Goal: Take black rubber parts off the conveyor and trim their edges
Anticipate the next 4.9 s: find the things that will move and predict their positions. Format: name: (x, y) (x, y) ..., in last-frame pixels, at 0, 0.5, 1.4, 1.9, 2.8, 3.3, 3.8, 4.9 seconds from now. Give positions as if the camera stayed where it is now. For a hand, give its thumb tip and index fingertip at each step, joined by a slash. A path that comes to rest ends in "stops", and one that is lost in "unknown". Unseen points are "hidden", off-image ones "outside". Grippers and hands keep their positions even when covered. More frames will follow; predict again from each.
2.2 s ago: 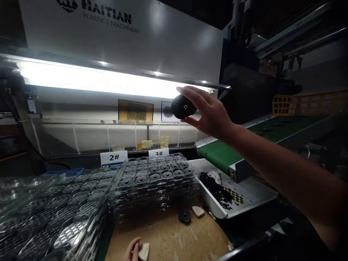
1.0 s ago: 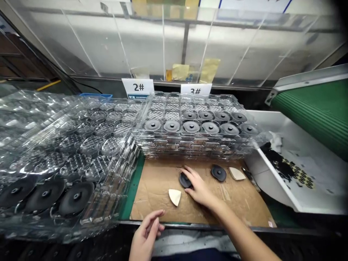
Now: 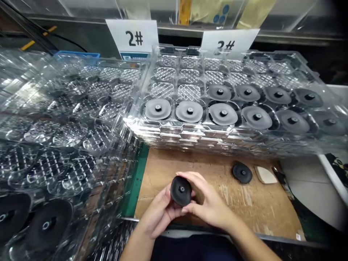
black rubber oval part: (181, 191) (161, 187) (168, 206) (167, 215) (174, 221) (172, 215) (174, 224) (184, 222)
cream wedge sponge: (185, 201) (185, 198) (162, 222) (177, 200) (194, 192) (185, 195) (166, 203) (193, 246)
left hand: (170, 187)/(184, 184) (153, 191)/(157, 174) (171, 208)/(170, 183) (162, 225)/(168, 189) (157, 227)/(180, 199) (164, 225)/(171, 192) (169, 246)/(171, 195) (180, 242)/(174, 191)
right hand: (181, 212)/(179, 177) (190, 198)/(184, 188) (174, 224)/(157, 214) (186, 220)/(173, 208) (195, 203)/(190, 190) (195, 207)/(191, 199) (178, 234)/(163, 218) (215, 249)/(198, 232)

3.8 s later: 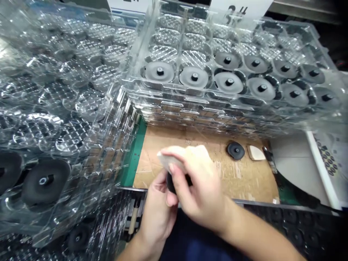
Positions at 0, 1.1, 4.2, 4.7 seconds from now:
black rubber oval part: (175, 181) (186, 177) (189, 207) (191, 199)
cream wedge sponge: (169, 162) (194, 195) hidden (208, 203)
left hand: (172, 194)/(172, 160) (183, 189)/(175, 155) (192, 214)/(198, 181) (185, 219)/(191, 174)
right hand: (180, 186)/(166, 172) (213, 197)/(199, 184) (212, 205)/(186, 208) (226, 214)/(206, 199)

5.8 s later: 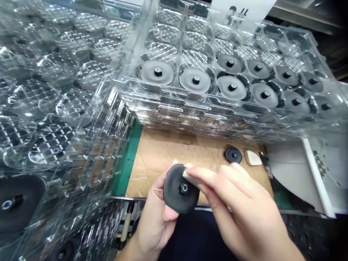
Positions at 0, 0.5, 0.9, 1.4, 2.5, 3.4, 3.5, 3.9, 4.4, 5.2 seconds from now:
black rubber oval part: (181, 188) (185, 187) (184, 181) (186, 191) (230, 222) (206, 232) (203, 233) (178, 205) (185, 219) (242, 201)
cream wedge sponge: (190, 176) (178, 161) (197, 165) hidden outside outside (211, 256) (199, 234) (185, 209) (246, 201)
left hand: (174, 203)/(174, 167) (174, 196)/(189, 168) (181, 189)/(191, 163) (190, 179)/(198, 171) (243, 236)/(225, 193) unknown
right hand: (204, 193)/(188, 180) (202, 171)/(183, 168) (203, 168)/(195, 162) (195, 181)/(173, 181) outside (232, 260)/(204, 259) (224, 216)/(201, 211) (191, 181)/(183, 179) (196, 228)/(176, 204) (250, 198)/(239, 188)

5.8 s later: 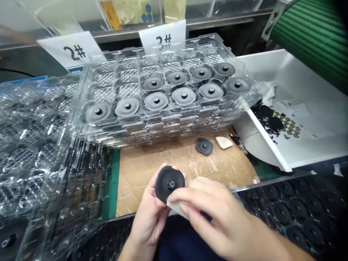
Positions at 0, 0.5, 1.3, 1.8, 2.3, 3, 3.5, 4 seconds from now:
black rubber oval part: (170, 186) (181, 181) (169, 166) (172, 168) (176, 171) (173, 174) (177, 185) (173, 188)
cream wedge sponge: (177, 207) (180, 160) (183, 163) (161, 164) (194, 149) (170, 184) (190, 171) (159, 164)
left hand: (176, 191)/(170, 166) (181, 186)/(181, 162) (168, 168)/(171, 151) unknown
right hand: (179, 201)/(163, 196) (194, 177)/(179, 173) (187, 164)/(180, 161) (179, 163)/(164, 170) (199, 151)/(189, 147) (183, 188)/(169, 180) (196, 182)/(182, 174) (179, 167)/(163, 168)

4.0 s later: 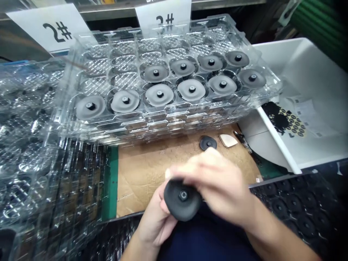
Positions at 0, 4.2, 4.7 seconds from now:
right hand: (192, 178)/(174, 178) outside unknown

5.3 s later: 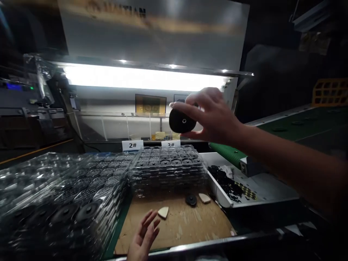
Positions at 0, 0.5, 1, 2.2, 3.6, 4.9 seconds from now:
cream wedge sponge: (163, 212) (163, 212) (163, 211) (152, 189) (143, 188) (150, 193)
black rubber oval part: (182, 119) (162, 244) (144, 210) (150, 189) hidden (150, 195)
left hand: (149, 222)/(149, 212) (158, 255)/(151, 227) (136, 208)/(141, 205) (151, 187)/(152, 189) unknown
right hand: (183, 132)/(174, 108) outside/(153, 232) (162, 213)/(158, 207) (152, 185)/(147, 183) (151, 180)/(147, 183) (152, 186)/(147, 184)

